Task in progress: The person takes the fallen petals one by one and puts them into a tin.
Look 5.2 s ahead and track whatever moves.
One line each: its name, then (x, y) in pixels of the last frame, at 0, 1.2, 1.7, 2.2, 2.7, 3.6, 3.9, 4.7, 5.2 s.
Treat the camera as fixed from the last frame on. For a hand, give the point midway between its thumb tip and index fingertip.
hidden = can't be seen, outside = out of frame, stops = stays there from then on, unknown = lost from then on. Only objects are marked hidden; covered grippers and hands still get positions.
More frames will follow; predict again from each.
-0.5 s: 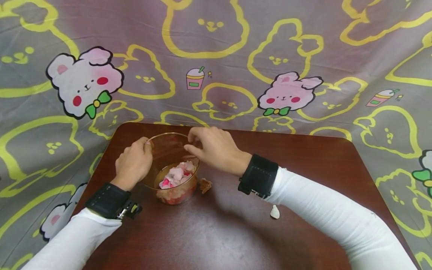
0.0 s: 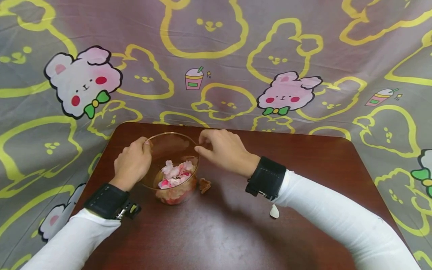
white petal: (274, 212) (274, 212) (274, 212) (276, 214) (270, 205) (231, 175) (217, 170) (191, 159) (186, 164)
right hand: (190, 147) (241, 188) (260, 205) (265, 207) (257, 199) (225, 177) (213, 171) (189, 160) (180, 165)

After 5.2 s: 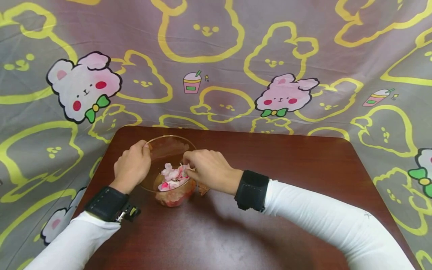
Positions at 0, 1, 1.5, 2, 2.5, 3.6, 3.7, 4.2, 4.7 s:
brown dried petal: (203, 189) (203, 189) (203, 189) (204, 187) (210, 197) (211, 161) (211, 159) (198, 155) (184, 161)
right hand: (178, 167) (194, 154) (198, 168) (197, 183) (202, 192) (205, 153) (205, 151) (193, 146) (181, 152)

